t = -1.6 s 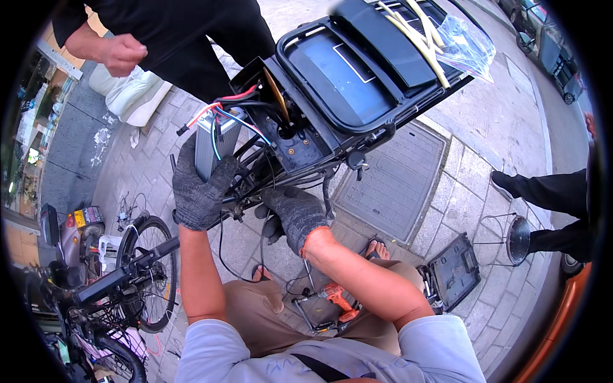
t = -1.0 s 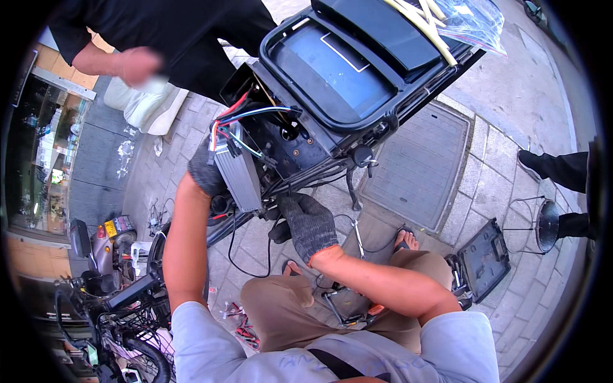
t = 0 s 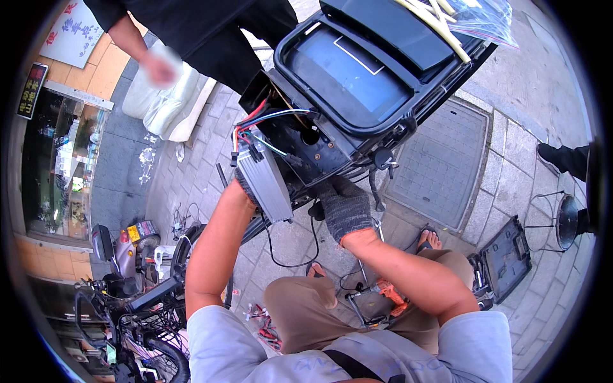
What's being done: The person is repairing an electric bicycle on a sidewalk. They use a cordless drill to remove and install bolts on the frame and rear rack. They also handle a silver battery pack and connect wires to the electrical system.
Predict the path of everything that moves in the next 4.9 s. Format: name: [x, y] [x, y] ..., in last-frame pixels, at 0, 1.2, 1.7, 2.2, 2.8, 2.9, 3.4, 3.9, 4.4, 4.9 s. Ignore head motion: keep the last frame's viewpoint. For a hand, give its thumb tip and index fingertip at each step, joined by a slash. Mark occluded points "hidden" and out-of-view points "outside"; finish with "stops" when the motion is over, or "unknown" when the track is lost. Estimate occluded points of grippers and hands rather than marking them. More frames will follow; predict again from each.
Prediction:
silver finned controller box with wires: [265, 183] [267, 187] [221, 159] [221, 144] [201, 127] [200, 126] [216, 141] [232, 158] [225, 173] hidden
thin black cable with connector: [314, 251] [339, 249] [344, 238] [360, 230] [352, 217] [352, 216] [347, 225] [331, 224] [325, 226] [332, 212]
left hand: [270, 114]/[294, 112] [266, 167]/[246, 121] [207, 111]/[228, 97] [202, 83]/[228, 87] [192, 70]/[223, 86] [191, 69]/[223, 86] [205, 84]/[226, 82] [203, 118]/[230, 106] [230, 160]/[212, 143] [291, 107]/[274, 92]
right hand: [320, 184]/[316, 184] [334, 164]/[333, 164] [338, 169]/[340, 160] [340, 159]/[340, 157] [340, 157]/[340, 146] [345, 159]/[341, 149] [331, 164]/[331, 170] [330, 166]/[326, 157] [322, 155]/[323, 142] [319, 145]/[319, 125]

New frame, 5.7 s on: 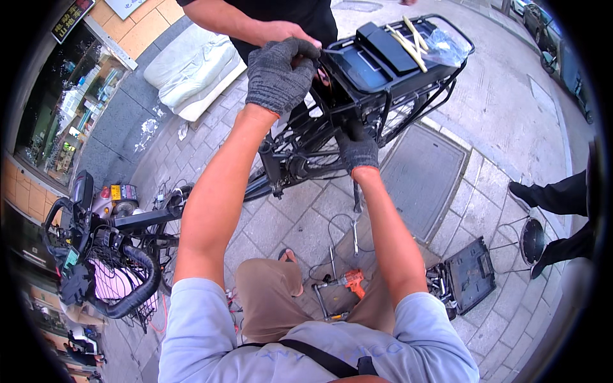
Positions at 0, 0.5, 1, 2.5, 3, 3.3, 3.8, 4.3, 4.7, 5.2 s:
thin black cable with connector: [320, 114] [317, 63] [294, 62] [316, 75] [313, 93] [316, 100] [319, 101] [320, 102] [323, 104] [323, 106]
left hand: [311, 61]/[309, 56] [322, 52]/[320, 45] [276, 43]/[272, 33] [312, 75]/[318, 59] [298, 88]/[305, 78] [302, 99]/[310, 89] [302, 99]/[309, 89] [304, 102]/[313, 93] [303, 107]/[318, 96] [305, 104]/[314, 93]
right hand: [339, 134]/[345, 123] [344, 144]/[348, 137] [330, 130]/[332, 129] [388, 97]/[386, 87] [352, 105]/[353, 91] [334, 110]/[335, 98] [333, 109]/[334, 99] [332, 110]/[334, 101] [335, 110]/[336, 101] [337, 106]/[337, 101]

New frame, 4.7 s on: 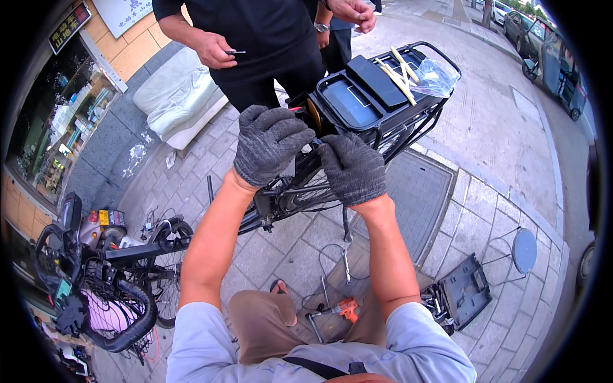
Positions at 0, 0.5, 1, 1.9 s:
left hand: [295, 145]/[310, 135] [297, 142]/[306, 132] [301, 143]/[309, 132] [307, 145]/[313, 135]

